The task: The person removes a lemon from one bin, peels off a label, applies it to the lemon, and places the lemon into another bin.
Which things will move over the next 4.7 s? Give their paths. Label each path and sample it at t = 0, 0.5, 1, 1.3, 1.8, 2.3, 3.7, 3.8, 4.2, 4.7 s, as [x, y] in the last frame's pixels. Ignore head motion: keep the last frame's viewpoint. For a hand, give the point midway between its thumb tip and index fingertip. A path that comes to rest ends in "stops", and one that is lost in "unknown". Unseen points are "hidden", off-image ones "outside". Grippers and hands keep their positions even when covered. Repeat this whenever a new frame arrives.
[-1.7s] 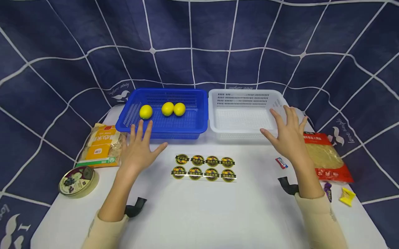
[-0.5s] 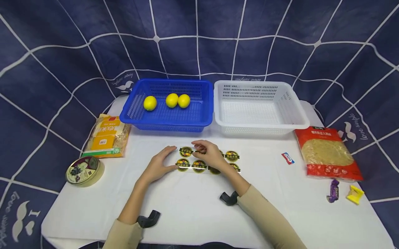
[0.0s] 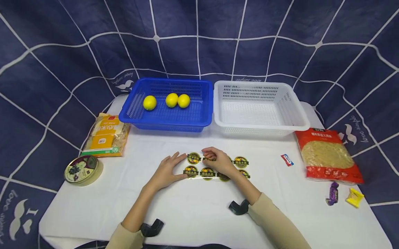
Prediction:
yellow lemon: [150, 103] [150, 103] [150, 103] [150, 103] [151, 103] [156, 103] [187, 127] [193, 131] [209, 144] [213, 145]
left hand: [183, 167] [173, 152] [146, 91] [147, 85] [149, 92] [155, 101] [187, 127] [194, 132] [209, 145] [213, 146]
right hand: [200, 158] [201, 146] [200, 122] [201, 122] [200, 122] [200, 122] [210, 149] [213, 152] [223, 156] [225, 162]

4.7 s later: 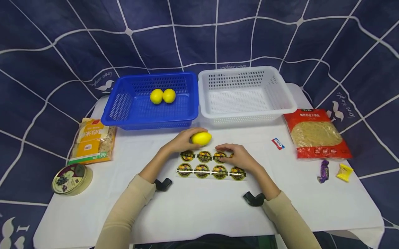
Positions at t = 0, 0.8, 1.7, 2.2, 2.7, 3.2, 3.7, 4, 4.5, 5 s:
round black and gold label: [188, 156] [186, 156] [186, 157] [185, 159] [185, 159] [184, 158] [185, 158] [186, 159] [201, 136] [212, 133]
left hand: [202, 140] [180, 151] [180, 161] [178, 159] [177, 158] [176, 157] [176, 156] [176, 158] [176, 154] [195, 137]
right hand: [215, 155] [213, 157] [213, 157] [195, 158] [193, 157] [181, 152] [183, 154] [184, 154] [204, 133] [214, 130]

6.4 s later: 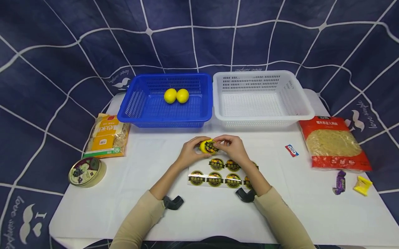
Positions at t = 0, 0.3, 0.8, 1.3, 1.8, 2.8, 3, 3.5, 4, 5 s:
yellow lemon: [208, 147] [208, 146] [208, 146] [208, 146] [209, 145] [211, 144] [211, 144] [211, 143] [211, 144] [222, 108]
round black and gold label: [211, 147] [211, 147] [211, 147] [211, 146] [210, 144] [211, 143] [211, 144] [211, 143] [211, 143] [223, 108]
left hand: [208, 148] [208, 148] [207, 147] [207, 146] [205, 144] [205, 145] [206, 145] [206, 145] [206, 146] [218, 109]
right hand: [211, 144] [211, 143] [211, 143] [211, 143] [211, 142] [213, 142] [213, 143] [214, 143] [226, 133] [288, 114]

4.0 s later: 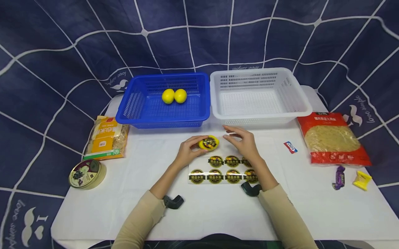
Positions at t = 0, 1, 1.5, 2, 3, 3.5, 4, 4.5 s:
yellow lemon: [209, 143] [218, 107] [241, 80] [242, 98] [249, 105] [259, 103] [258, 112] [258, 112]
round black and gold label: [209, 142] [220, 107] [244, 78] [246, 99] [251, 102] [263, 100] hidden hidden
left hand: [204, 145] [215, 108] [239, 78] [242, 98] [248, 102] [254, 101] [253, 95] [189, 97]
right hand: [223, 131] [285, 111] [285, 111] [285, 111] [285, 112] [284, 112] stops

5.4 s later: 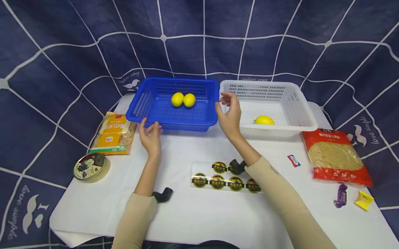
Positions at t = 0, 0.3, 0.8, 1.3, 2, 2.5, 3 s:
yellow lemon: [190, 100] [190, 100] [190, 100] [188, 101] [188, 103] [188, 103] [182, 74]
right hand: [218, 96] [184, 72] [174, 85] [181, 95] [182, 103] [184, 101] [176, 71]

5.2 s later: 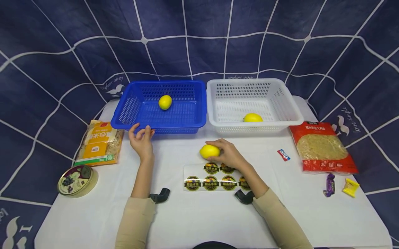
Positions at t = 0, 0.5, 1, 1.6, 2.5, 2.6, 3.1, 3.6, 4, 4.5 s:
left hand: [139, 125] [139, 125] [139, 125] [138, 124] [139, 129] [146, 133] [190, 162] [194, 172] [195, 164] [196, 164]
right hand: [205, 152] [206, 151] [206, 150] [208, 148] [216, 147] [218, 148] [224, 160] [222, 169] [220, 167] [214, 163]

